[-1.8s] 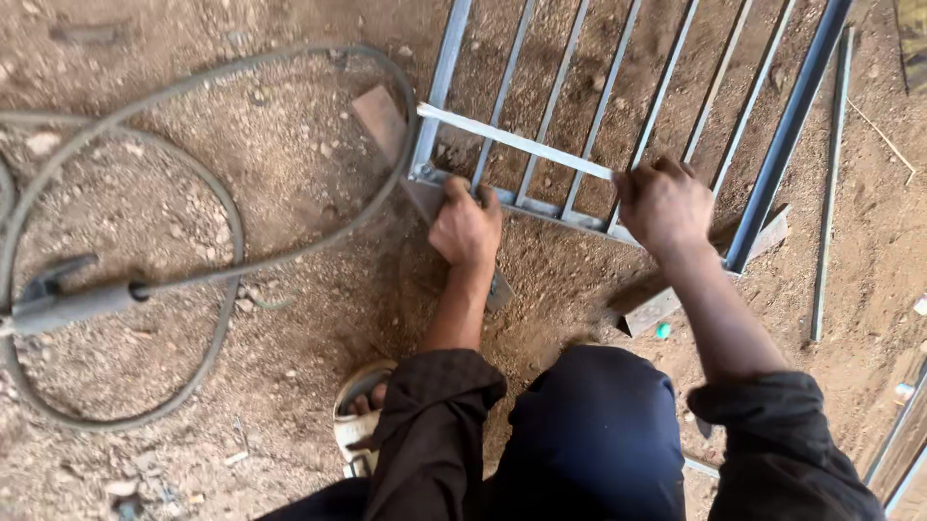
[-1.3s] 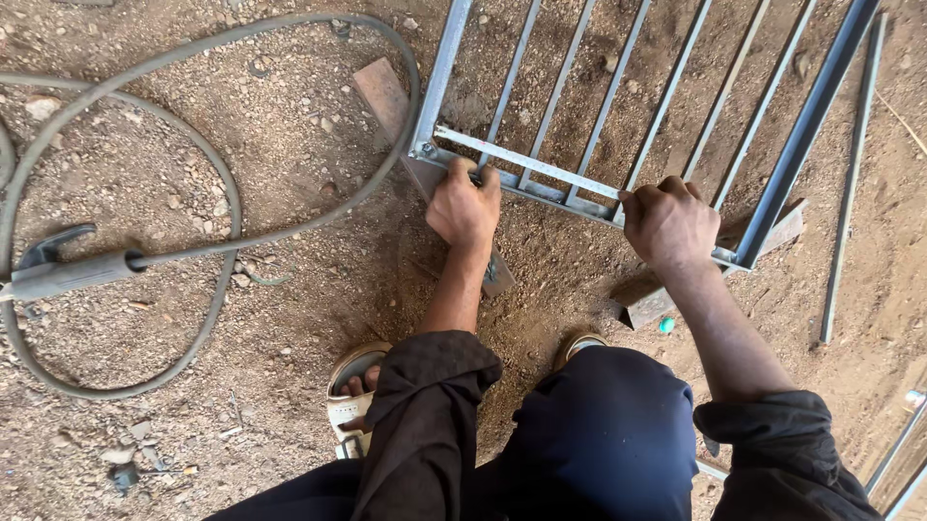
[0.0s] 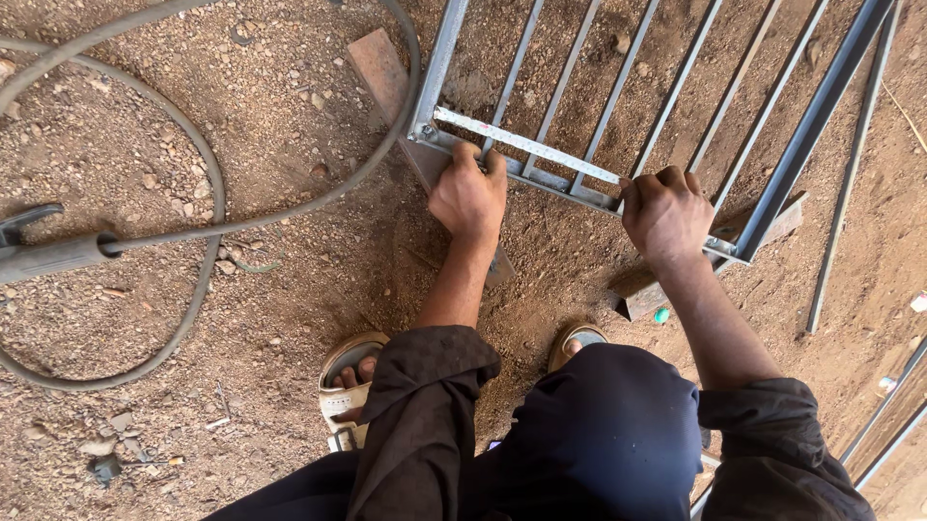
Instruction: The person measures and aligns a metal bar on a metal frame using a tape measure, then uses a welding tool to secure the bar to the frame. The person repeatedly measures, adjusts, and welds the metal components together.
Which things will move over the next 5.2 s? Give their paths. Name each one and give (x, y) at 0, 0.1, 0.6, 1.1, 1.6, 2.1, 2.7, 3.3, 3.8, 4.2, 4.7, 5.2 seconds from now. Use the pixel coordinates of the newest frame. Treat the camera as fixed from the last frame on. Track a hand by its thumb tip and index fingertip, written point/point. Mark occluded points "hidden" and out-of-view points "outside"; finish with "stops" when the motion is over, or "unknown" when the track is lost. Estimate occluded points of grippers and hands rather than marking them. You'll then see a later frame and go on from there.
tape measure: (632, 185) (630, 186) (625, 192) (678, 223) (640, 223) (647, 242) (360, 45) (272, 47) (264, 75) (272, 77) (274, 82) (276, 84)
thin square metal bar: (513, 72) (512, 74) (509, 81) (496, 44) hidden hidden (469, 75) stops
thin square metal bar: (561, 87) (561, 87) (561, 87) (561, 87) (561, 87) (561, 87) (561, 87) (561, 87) (514, 86) (522, 94) (520, 101) (519, 107)
left hand: (489, 151)/(476, 156) (489, 152)/(476, 156) (488, 154)/(473, 157) (496, 55)/(478, 45) (522, 56)/(509, 59) unknown
right hand: (623, 180)/(643, 195) (622, 182)/(641, 197) (618, 185)/(635, 202) (678, 215)/(682, 225) (636, 217)/(646, 226) (657, 201)/(639, 213) (558, 67)/(564, 70) (506, 118)/(502, 129) (515, 66)/(536, 52) (520, 76)/(515, 81) stops

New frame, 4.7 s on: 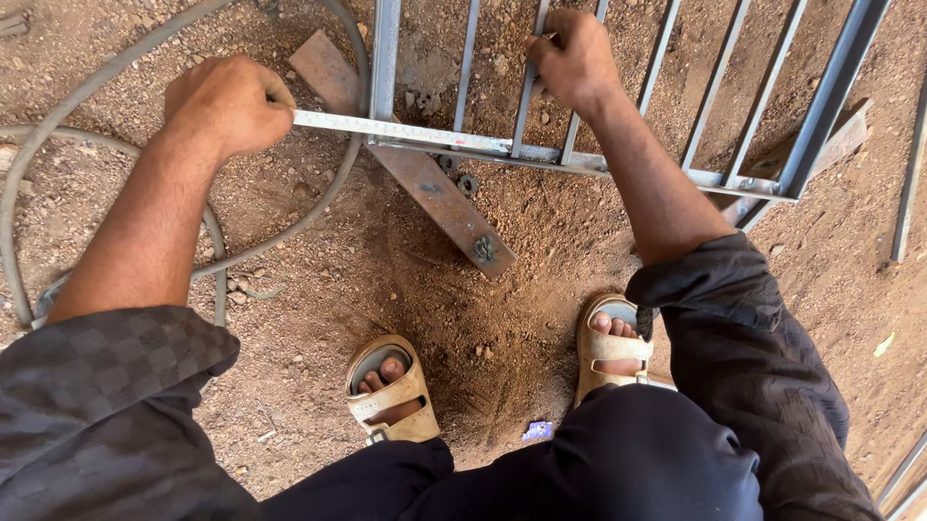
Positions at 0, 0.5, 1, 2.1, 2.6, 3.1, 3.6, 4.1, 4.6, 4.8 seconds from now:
tape measure: (280, 110) (282, 111) (263, 104) (345, 114) (349, 116) (350, 118) (343, 111) (414, 123) (424, 141) (408, 134)
thin square metal bar: (571, 137) (571, 137) (571, 137) (590, 90) (589, 98) (586, 100) (585, 87) stops
thin square metal bar: (656, 58) (656, 58) (656, 58) (656, 58) (656, 58) (656, 58) (656, 58) (655, 117) (646, 119) (643, 120)
left hand: (282, 122)/(289, 117) (283, 122)/(292, 116) (274, 115)/(285, 106) (347, 124)/(348, 124) (346, 124)/(352, 126) (347, 128)/(352, 126) (356, 121)/(358, 117) (414, 135)/(418, 134) (420, 152)/(425, 148) (407, 144)/(414, 142)
right hand: (540, 41)/(533, 42) (539, 41)/(536, 40) (617, 4)/outside (595, 63)/(595, 42) (598, 64)/(596, 45) (596, 65)/(596, 44) (657, 39)/(662, 35) (651, 85)/(641, 82) stops

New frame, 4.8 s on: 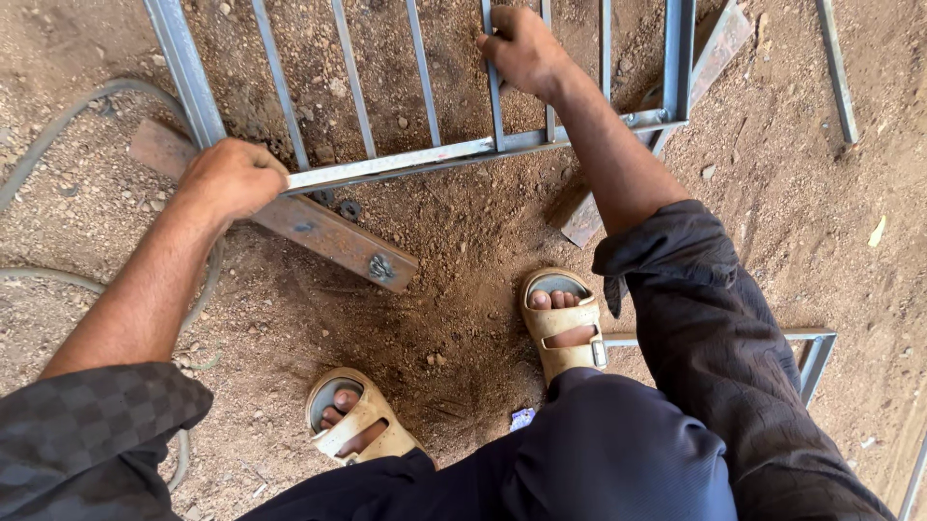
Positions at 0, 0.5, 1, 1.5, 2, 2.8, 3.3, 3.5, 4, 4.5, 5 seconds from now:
tape measure: (275, 179) (281, 177) (266, 181) (346, 146) (357, 152) (355, 153) (399, 158) (421, 149) (415, 144) stops
thin square metal bar: (550, 123) (550, 123) (550, 123) (570, 56) (578, 55) (574, 56) (583, 55) stops
thin square metal bar: (605, 52) (605, 52) (605, 52) (605, 52) (605, 52) (605, 52) (605, 52) (605, 52) (617, 65) stops
left hand: (276, 189)/(287, 184) (282, 189)/(289, 185) (272, 183)/(279, 179) (343, 153)/(350, 148) (357, 162)/(362, 161) (355, 163)/(359, 158) (402, 166)/(405, 162) (419, 159)/(423, 156) (413, 153)/(416, 150) (416, 152)/(419, 147) (419, 148)/(423, 146)
right hand: (482, 35)/(478, 38) (480, 38)/(476, 50) (521, 3)/(539, 9) (549, 34)/(555, 7) (555, 29)/(552, 4) (551, 31)/(552, 6) outside (633, 0)/(636, 3) (616, 29)/(621, 12) (617, 29)/(614, 17) (622, 30)/(623, 26)

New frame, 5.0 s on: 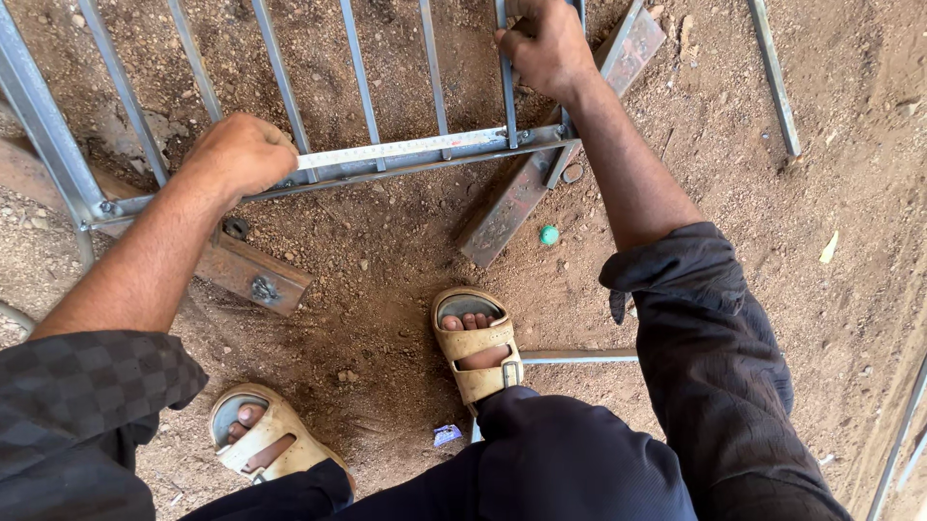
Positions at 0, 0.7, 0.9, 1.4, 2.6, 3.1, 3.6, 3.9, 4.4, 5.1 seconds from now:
tape measure: (287, 161) (337, 140) (352, 125) (354, 128) (300, 145) (282, 169) (298, 165) stops
left hand: (285, 170)/(294, 166) (330, 142)/(345, 141) (340, 128)/(353, 124) (338, 138)/(351, 137) (307, 144)/(313, 144) (276, 176)/(287, 180) (287, 170)/(292, 180) stops
right hand: (504, 34)/(507, 29) outside outside outside (587, 79)/(575, 70) (533, 126)/(530, 125) (523, 142)/(529, 143) (518, 142)/(528, 143) stops

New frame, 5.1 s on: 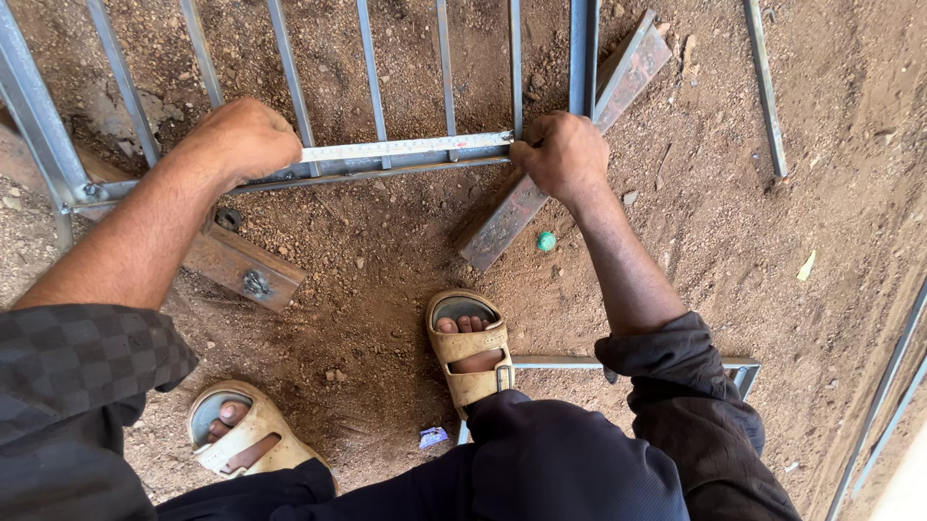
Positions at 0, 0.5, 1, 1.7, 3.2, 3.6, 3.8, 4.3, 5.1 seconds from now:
tape measure: (291, 152) (328, 155) (347, 152) (345, 154) (273, 134) (280, 130) (225, 125) outside outside
thin square metal bar: (516, 72) (499, 23) stops
left hand: (279, 162)/(287, 170) (326, 157)/(336, 153) (329, 159)/(344, 159) (333, 164)/(346, 159) (277, 133)/(298, 142) (292, 122)/(299, 140) (232, 131)/(249, 136) outside outside
right hand: (519, 145)/(528, 148) (566, 213)/(568, 218) (574, 220)/(575, 227) (563, 221)/(568, 230) (574, 513)/(614, 507) outside (328, 498)/(402, 448) (135, 251)/(222, 155) (291, 275)/(304, 255)

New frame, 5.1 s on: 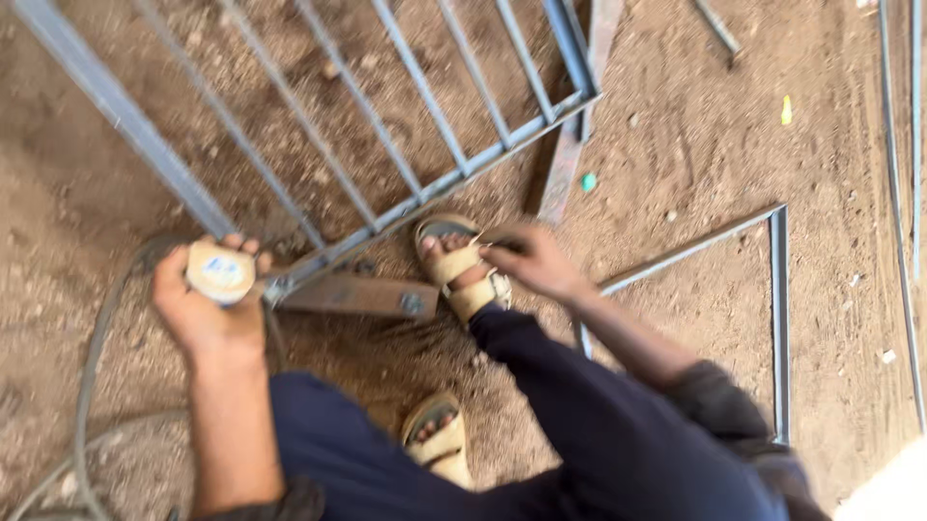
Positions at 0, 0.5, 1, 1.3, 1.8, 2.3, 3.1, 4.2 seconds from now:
tape measure: (220, 271) (261, 250) (230, 293) (308, 276) hidden hidden (390, 238) (386, 268)
left hand: (177, 251)/(206, 245) (230, 223)/(236, 218) (193, 270)/(194, 254) (321, 266)/(315, 268) (352, 244)/(332, 255) (348, 246)/(330, 255) (394, 235)/(404, 243) (355, 253)/(364, 244)
right hand: (484, 255)/(479, 244) (447, 248)/(450, 267) (451, 242)/(453, 247) (450, 230)/(451, 241) (441, 227)/(454, 248) (441, 229)/(452, 249) (448, 237)/(455, 257) (378, 281)/(365, 237)

